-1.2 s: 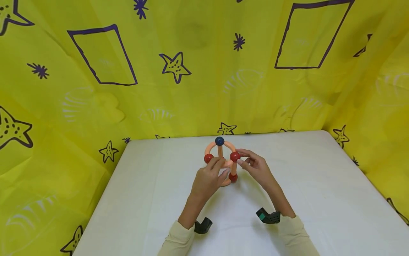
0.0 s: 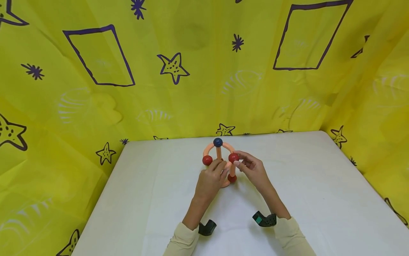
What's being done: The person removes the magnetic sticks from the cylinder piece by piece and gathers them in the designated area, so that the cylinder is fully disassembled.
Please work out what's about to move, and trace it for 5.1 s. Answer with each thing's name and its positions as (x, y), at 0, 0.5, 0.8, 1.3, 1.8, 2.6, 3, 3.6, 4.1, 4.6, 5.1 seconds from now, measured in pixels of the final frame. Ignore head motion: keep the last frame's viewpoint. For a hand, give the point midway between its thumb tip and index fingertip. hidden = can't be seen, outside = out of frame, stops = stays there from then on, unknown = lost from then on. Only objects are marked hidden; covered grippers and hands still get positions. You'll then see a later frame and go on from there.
curved peach magnetic stick: (228, 166) (227, 166) (228, 168) (227, 169) (222, 169) (214, 170) (214, 171) (220, 174) (226, 175) (232, 176) (232, 175)
red magnetic ball: (207, 160) (206, 160) (208, 160) (208, 160) (208, 160) (210, 161) (210, 160) (212, 167) (218, 169) (223, 170) (223, 169)
straight lime green magnetic stick: hidden hidden hidden hidden hidden hidden hidden (212, 178) (217, 182) (222, 182) (222, 182)
left hand: (230, 168) (230, 168) (231, 170) (230, 170) (228, 171) (213, 159) (213, 160) (217, 167) (221, 172) (226, 173) (227, 172)
right hand: (238, 158) (236, 158) (237, 157) (237, 158) (237, 158) (237, 170) (233, 178) (233, 176) (232, 171) (231, 170) (238, 167)

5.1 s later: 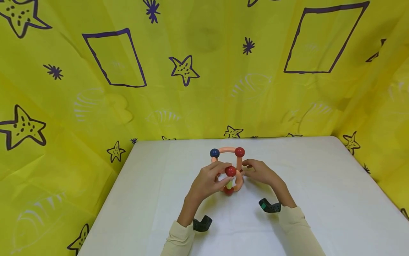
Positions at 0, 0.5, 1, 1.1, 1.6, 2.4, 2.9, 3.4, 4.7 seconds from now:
curved peach magnetic stick: (240, 178) (240, 178) (244, 181) (245, 181) (245, 183) (250, 180) (254, 177) (261, 176) (275, 177)
right hand: (245, 169) (243, 174) (241, 175) (241, 175) (241, 176) (245, 175) (251, 171) (262, 171) (277, 171)

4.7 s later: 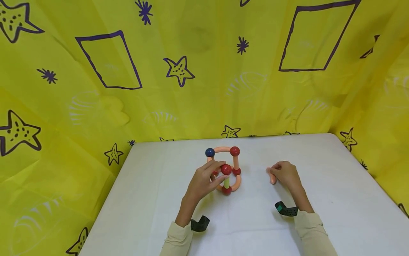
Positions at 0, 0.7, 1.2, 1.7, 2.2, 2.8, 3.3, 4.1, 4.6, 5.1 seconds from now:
left hand: (229, 172) (228, 172) (222, 169) (221, 171) (220, 171) (226, 173) (227, 176) stops
right hand: (274, 170) (260, 165) (246, 176) (236, 178) (233, 177) (231, 177) (230, 180) (236, 169) stops

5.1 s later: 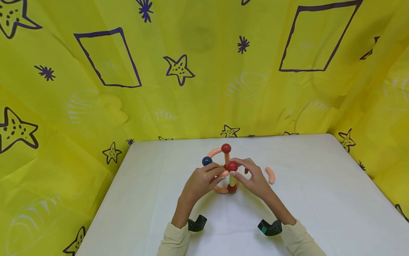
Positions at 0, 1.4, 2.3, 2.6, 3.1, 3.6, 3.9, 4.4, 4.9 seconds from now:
left hand: (229, 176) (225, 179) (230, 183) (232, 185) (237, 182) stops

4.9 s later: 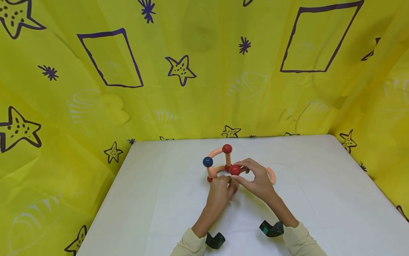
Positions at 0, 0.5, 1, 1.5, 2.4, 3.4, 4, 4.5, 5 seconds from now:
red magnetic ball: (235, 170) (238, 166) (244, 156) (245, 148) (239, 142) stops
right hand: (238, 172) (240, 168) (245, 157) (246, 149) (242, 142) (244, 142) (253, 133) (238, 166) (236, 176)

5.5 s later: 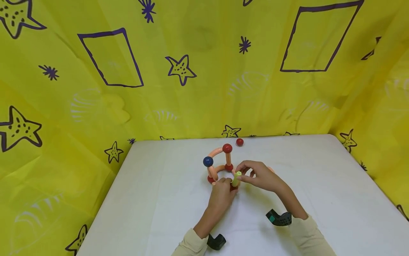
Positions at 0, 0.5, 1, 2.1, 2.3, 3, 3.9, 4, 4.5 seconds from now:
straight lime green magnetic stick: (236, 178) (243, 178) (244, 178) (244, 177) (244, 177) (245, 174) (258, 164) (262, 163) (289, 167)
right hand: (240, 176) (247, 177) (243, 182) (242, 182) (242, 182) (245, 177) (259, 163) (264, 162) (291, 166)

